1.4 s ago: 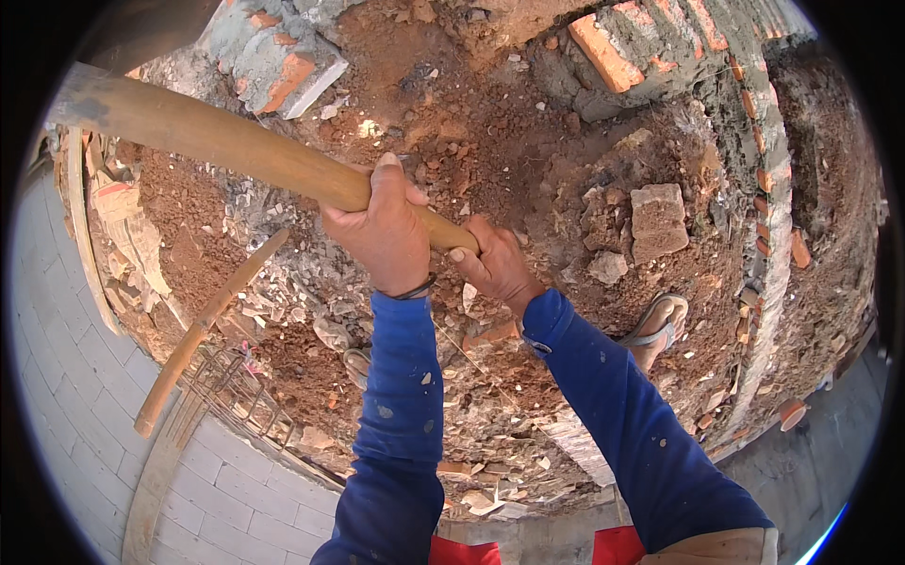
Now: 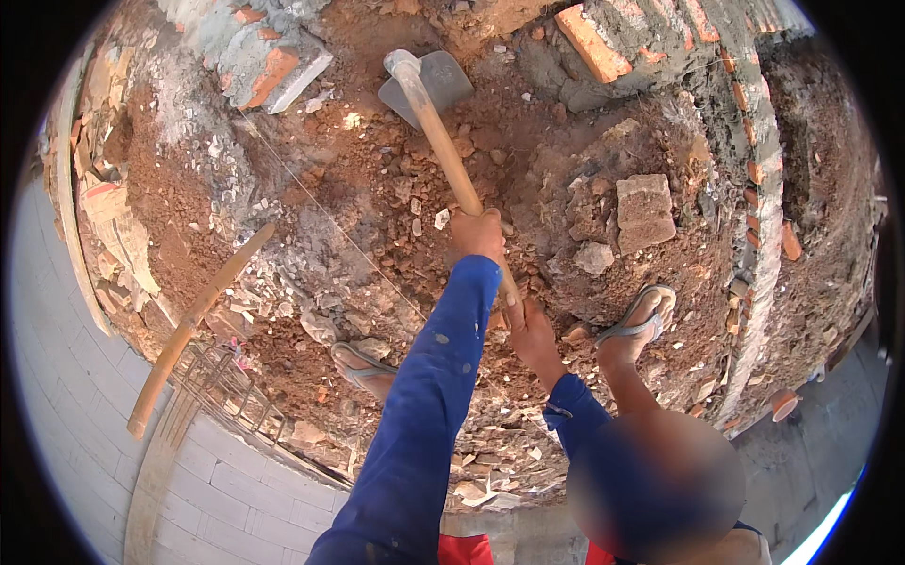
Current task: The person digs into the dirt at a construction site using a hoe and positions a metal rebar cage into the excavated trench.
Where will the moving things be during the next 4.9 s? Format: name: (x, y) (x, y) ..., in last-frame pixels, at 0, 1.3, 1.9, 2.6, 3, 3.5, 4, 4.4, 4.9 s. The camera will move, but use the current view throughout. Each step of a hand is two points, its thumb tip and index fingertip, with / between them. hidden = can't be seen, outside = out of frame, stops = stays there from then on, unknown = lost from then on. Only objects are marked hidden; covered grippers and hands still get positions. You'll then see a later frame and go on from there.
hoe with wooden handle: (445, 155) (282, 136) (428, 286) (301, 157) (395, 223) (475, 382) (304, 183) (438, 215) (503, 384)
left hand: (491, 208)/(483, 212) (350, 153)/(332, 155) (464, 311)/(456, 312) (354, 189)/(335, 196) (422, 231)/(417, 234) (521, 463)/(509, 456) (366, 234)/(348, 235) (475, 238)/(470, 244) (530, 411)/(521, 407)
right hand: (504, 291)/(514, 302) (418, 309)/(441, 288) (479, 460)/(502, 450) (409, 324)/(427, 306) (425, 346)/(441, 354) (518, 551)/(532, 544) (431, 356)/(457, 341) (477, 353)/(497, 358) (535, 551)/(554, 542)

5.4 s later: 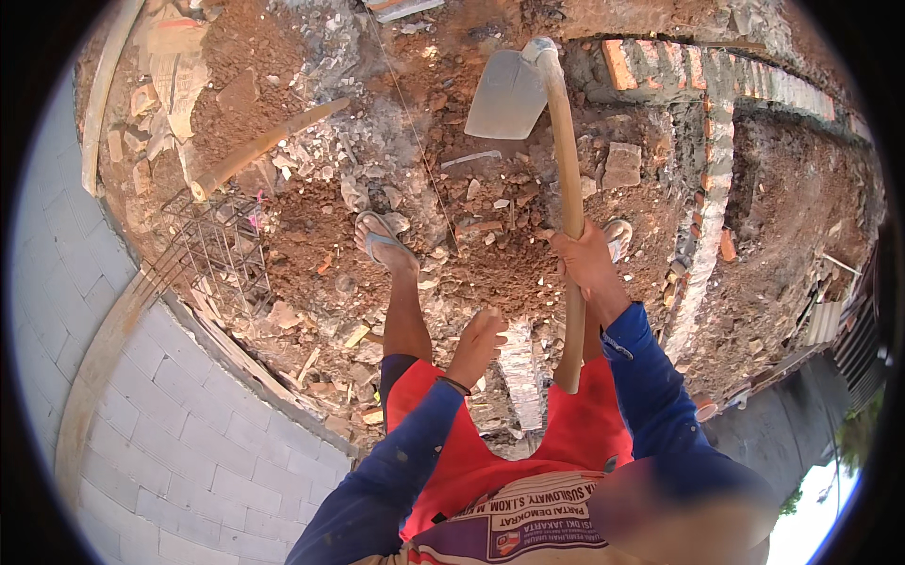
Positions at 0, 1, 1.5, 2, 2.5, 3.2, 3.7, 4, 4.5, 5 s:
hoe with wooden handle: (564, 162) (416, 251) (516, 248) (549, 365) (559, 218) (636, 296) (646, 204) (571, 108) (520, 44) (502, 62)
left hand: (498, 326)/(501, 326) (443, 393)/(431, 368) (501, 388)/(490, 378) (541, 453)/(532, 450) (455, 414)/(453, 389) (501, 493)/(493, 487) (567, 406)/(557, 380) (508, 286)/(495, 275) (468, 167)/(457, 163) (452, 183)/(442, 179)
right hand: (543, 232)/(553, 240) (631, 285)/(643, 280) (494, 265)/(501, 271) (540, 368)/(546, 369) (536, 236)/(546, 238) (633, 326)/(643, 313) (621, 222)/(630, 218) (547, 128)/(556, 136) (504, 55)/(499, 66) (490, 69)/(485, 81)

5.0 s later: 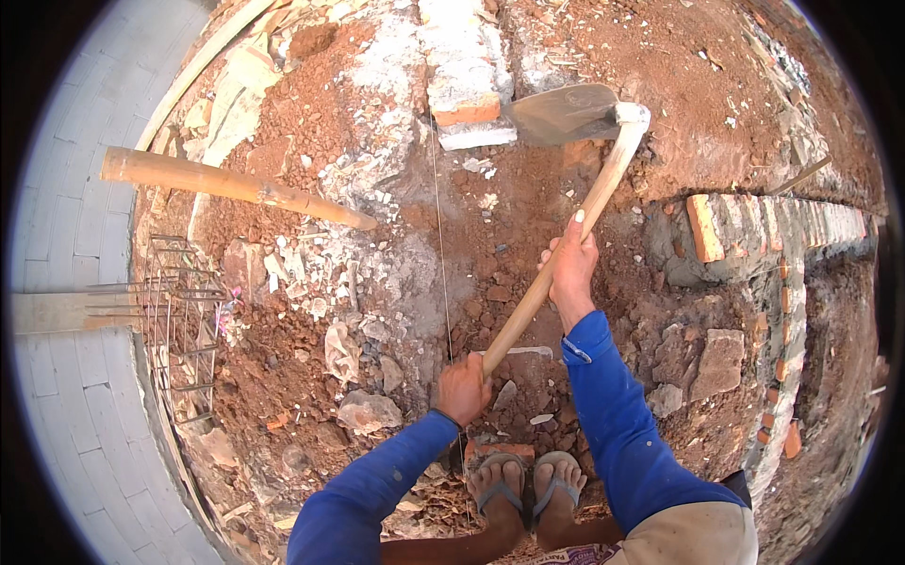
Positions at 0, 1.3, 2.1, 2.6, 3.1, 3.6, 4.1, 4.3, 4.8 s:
hoe with wooden handle: (591, 205) (539, 194) (508, 227) (513, 207) (529, 218) (551, 229) (536, 222) (533, 237) (528, 222)
left hand: (487, 376)/(475, 367) (500, 375)/(487, 366) (540, 393)/(530, 387) (511, 375)/(499, 367) (418, 343)/(413, 335) (397, 330)/(392, 320) (405, 341)/(400, 326) (476, 401)/(461, 385) (460, 374)/(447, 362)
right hand: (574, 211)/(565, 231) (519, 207)/(527, 218) (497, 236)/(511, 235) (501, 216)/(515, 222) (506, 221)/(513, 227) (512, 226)/(518, 232) (505, 222)/(512, 226) (507, 247)/(516, 253) (508, 231)/(515, 235)

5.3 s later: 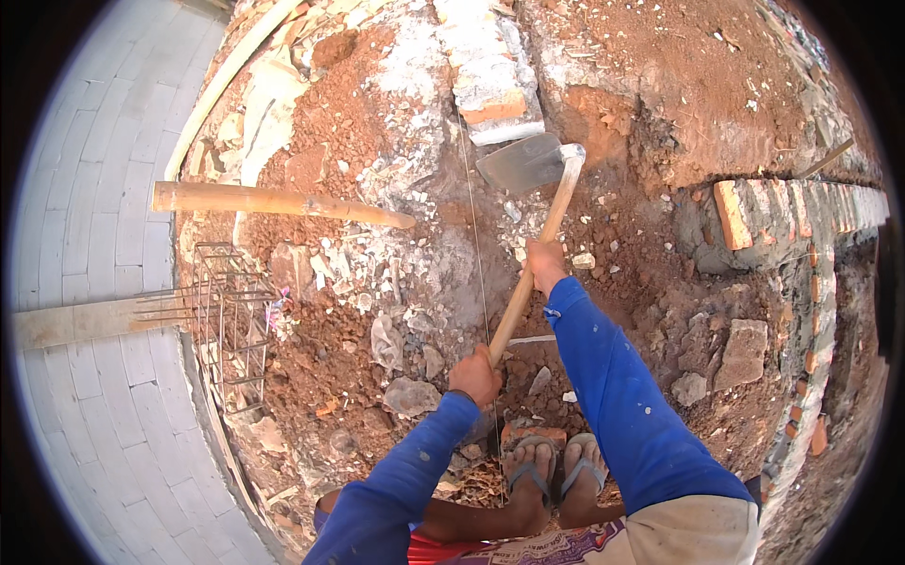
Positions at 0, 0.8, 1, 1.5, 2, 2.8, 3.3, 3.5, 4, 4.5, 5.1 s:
hoe with wooden handle: (550, 230) (561, 263) (585, 249) (527, 246) (527, 189) (551, 279) (536, 274) (555, 277) (524, 284) (542, 296) (532, 195)
left hand: (496, 372)/(484, 360) (511, 406)/(496, 393) (552, 421)/(539, 408) (561, 407)/(554, 401) (568, 371)/(562, 360) (578, 447)/(571, 438) (570, 426)/(564, 416) (578, 465)/(567, 450) (558, 419)/(550, 408) (574, 449)/(567, 443) (573, 397)/(567, 388)
right hand: (526, 240)/(532, 246) (539, 271)/(546, 274) (561, 272)/(573, 271) (516, 268)/(532, 260) (517, 231)/(533, 231) (534, 298)/(551, 299) (524, 273)/(539, 277) (538, 297)/(550, 304) (511, 272)/(523, 281) (531, 294)/(544, 294) (524, 220)/(538, 221)

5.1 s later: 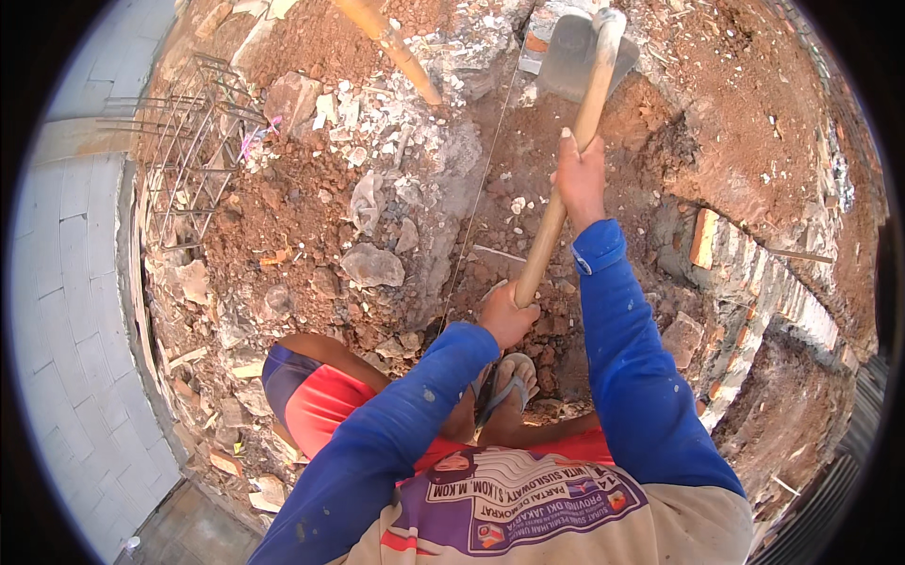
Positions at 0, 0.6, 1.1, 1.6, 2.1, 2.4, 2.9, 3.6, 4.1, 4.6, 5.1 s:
hoe with wooden handle: (583, 134) (632, 221) (529, 229) (655, 138) (535, 231) (610, 195) (520, 251) (532, 174) (547, 225) (668, 276) (794, 403)
left hand: (540, 317)/(534, 308) (541, 401)/(535, 379) (522, 385)/(516, 375) (569, 307)/(560, 287) (538, 374)/(535, 367) (541, 388)/(535, 371) (503, 423)/(494, 411) (526, 308)/(519, 311) (554, 359)/(545, 362) (523, 259)/(519, 276) (627, 316)/(612, 322)
right hand: (567, 149)/(574, 156) (606, 226)/(610, 237) (519, 226)/(526, 231) (650, 115)/(652, 125) (520, 218)/(523, 227) (588, 197)/(591, 213) (508, 249)/(514, 261) (519, 169)/(529, 179) (522, 213)/(521, 227) (657, 275)/(653, 279) (736, 473)/(749, 451)

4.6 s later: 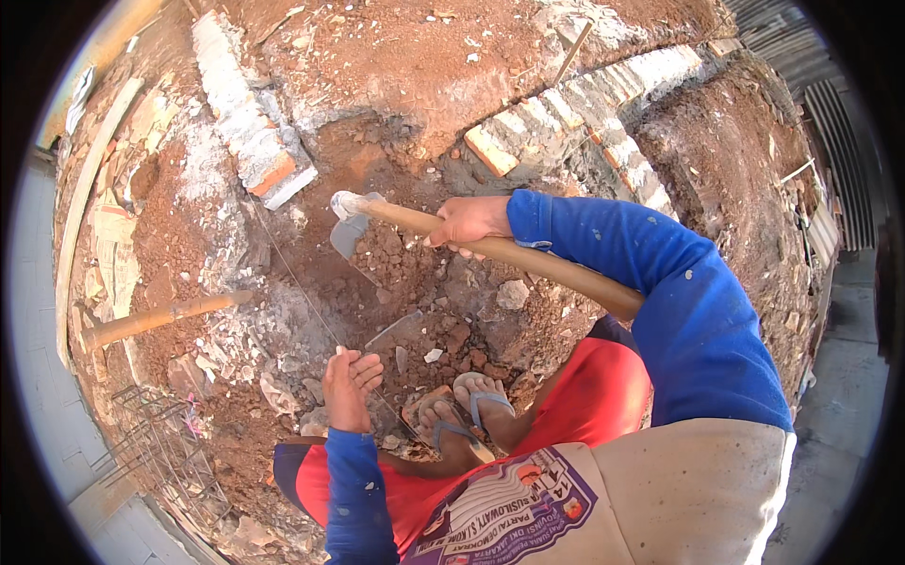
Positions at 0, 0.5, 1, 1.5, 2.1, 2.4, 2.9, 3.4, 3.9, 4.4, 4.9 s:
hoe with wooden handle: (445, 230) (655, 156) (380, 260) (345, 213) (356, 216) (332, 205) (353, 238) (390, 235) (387, 278) (531, 454) (522, 110)
left hand: (342, 347)/(360, 354) (443, 294)/(448, 305) (398, 239)/(397, 249) (367, 220)/(357, 224) (383, 233)/(373, 236) (372, 224)/(363, 227) (391, 257)/(380, 259) (398, 240)/(396, 244) (397, 272)/(391, 274) (570, 433)/(558, 438) (543, 164)/(516, 166)
right hand: (432, 244)/(443, 244) (679, 271)/(675, 237) (504, 383)/(508, 358) (399, 311)/(407, 302) (408, 327)/(416, 316) (407, 329)/(416, 317) (420, 357)/(433, 350) (419, 328)/(424, 340) (415, 367)/(422, 370) outside (586, 348)/(580, 348)

